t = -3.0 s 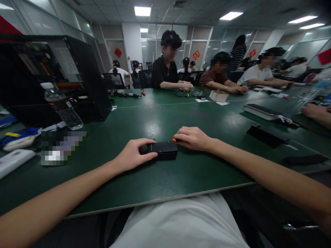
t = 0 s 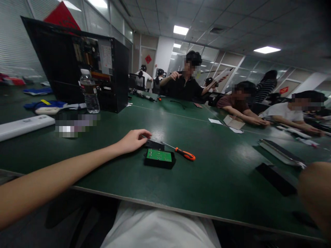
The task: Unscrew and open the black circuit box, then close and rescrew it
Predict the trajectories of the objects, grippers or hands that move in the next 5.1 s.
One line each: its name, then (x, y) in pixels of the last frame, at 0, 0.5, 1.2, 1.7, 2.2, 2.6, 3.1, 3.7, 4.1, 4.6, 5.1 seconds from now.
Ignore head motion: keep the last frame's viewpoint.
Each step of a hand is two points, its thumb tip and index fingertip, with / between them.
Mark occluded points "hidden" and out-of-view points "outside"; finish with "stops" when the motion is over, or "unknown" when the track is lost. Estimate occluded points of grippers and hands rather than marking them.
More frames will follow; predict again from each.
black circuit box with green board: (159, 159) (159, 159) (156, 158) (239, 129) (249, 148) (252, 151) stops
flat black box lid: (154, 145) (154, 144) (150, 144) (152, 146) (158, 146) (161, 150) (215, 124) (251, 146) stops
left hand: (148, 140)/(152, 138) (147, 141)/(152, 139) (143, 141)/(150, 137) (143, 143)/(151, 139) (150, 143)/(154, 140) (158, 152)/(162, 153) (156, 145)/(160, 143) (155, 148)/(161, 150) (155, 150)/(160, 152) (154, 151)/(159, 154) (154, 153)/(159, 156)

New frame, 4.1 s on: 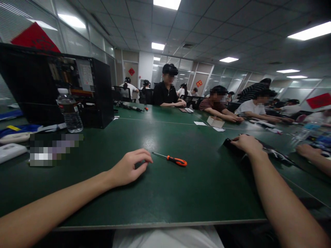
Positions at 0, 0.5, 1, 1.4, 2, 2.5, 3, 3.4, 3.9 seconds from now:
closed black circuit box: (259, 169) (259, 169) (259, 169) (259, 169) (259, 169) (259, 169) (257, 166) (252, 165) (162, 164)
left hand: (147, 164)/(152, 165) (146, 165)/(151, 167) (146, 167)/(152, 169) (146, 168)/(152, 170) (145, 168)/(152, 171) (144, 169)/(151, 172) (147, 172)/(154, 175) (147, 175)/(155, 178) (154, 188)/(161, 158)

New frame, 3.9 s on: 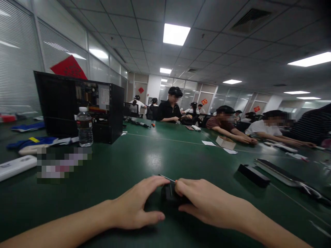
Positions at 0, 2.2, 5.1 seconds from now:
closed black circuit box: (175, 194) (179, 199) (186, 205)
white power strip: (14, 167) (14, 167) (33, 141)
right hand: (184, 212)/(182, 201) (175, 210)/(180, 201) (52, 134)/(56, 135)

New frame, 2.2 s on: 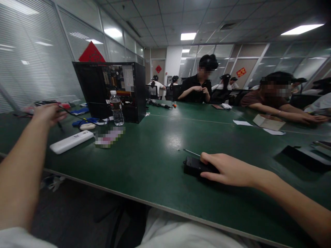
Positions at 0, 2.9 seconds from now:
closed black circuit box: (203, 168) (209, 174)
white power strip: (72, 141) (89, 120)
right hand: (201, 174)/(205, 169) (94, 113)/(96, 115)

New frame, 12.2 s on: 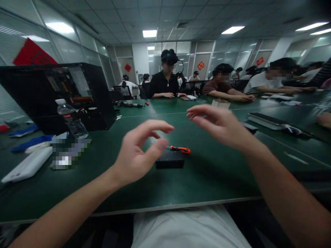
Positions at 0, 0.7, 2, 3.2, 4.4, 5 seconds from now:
orange and black screwdriver: (175, 149) (184, 128) (179, 130) (179, 131) (173, 138) (177, 132)
closed black circuit box: (170, 160) (171, 158) (171, 158) (172, 156) (173, 156) (175, 151)
left hand: (162, 145)/(172, 132) (177, 160)/(180, 152) (178, 160)/(178, 152) (177, 157)/(174, 142) (177, 157)/(174, 150) (179, 152)/(176, 145)

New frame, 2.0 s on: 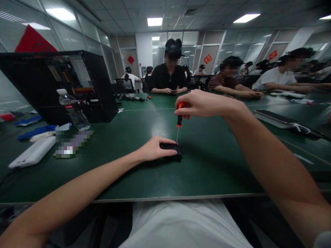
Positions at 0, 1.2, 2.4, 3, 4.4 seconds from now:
orange and black screwdriver: (179, 121) (180, 122) (172, 129) (177, 123) (172, 124)
closed black circuit box: (171, 152) (172, 149) (173, 150) (176, 145) (174, 145)
left hand: (178, 153)/(179, 146) (177, 150)/(174, 136) (177, 151)/(174, 143) (179, 146)/(176, 140) (177, 141)/(178, 138)
right hand: (174, 114)/(180, 115) (178, 124)/(168, 120) (170, 126)/(169, 130) (172, 121)/(167, 123) (169, 120)/(162, 125)

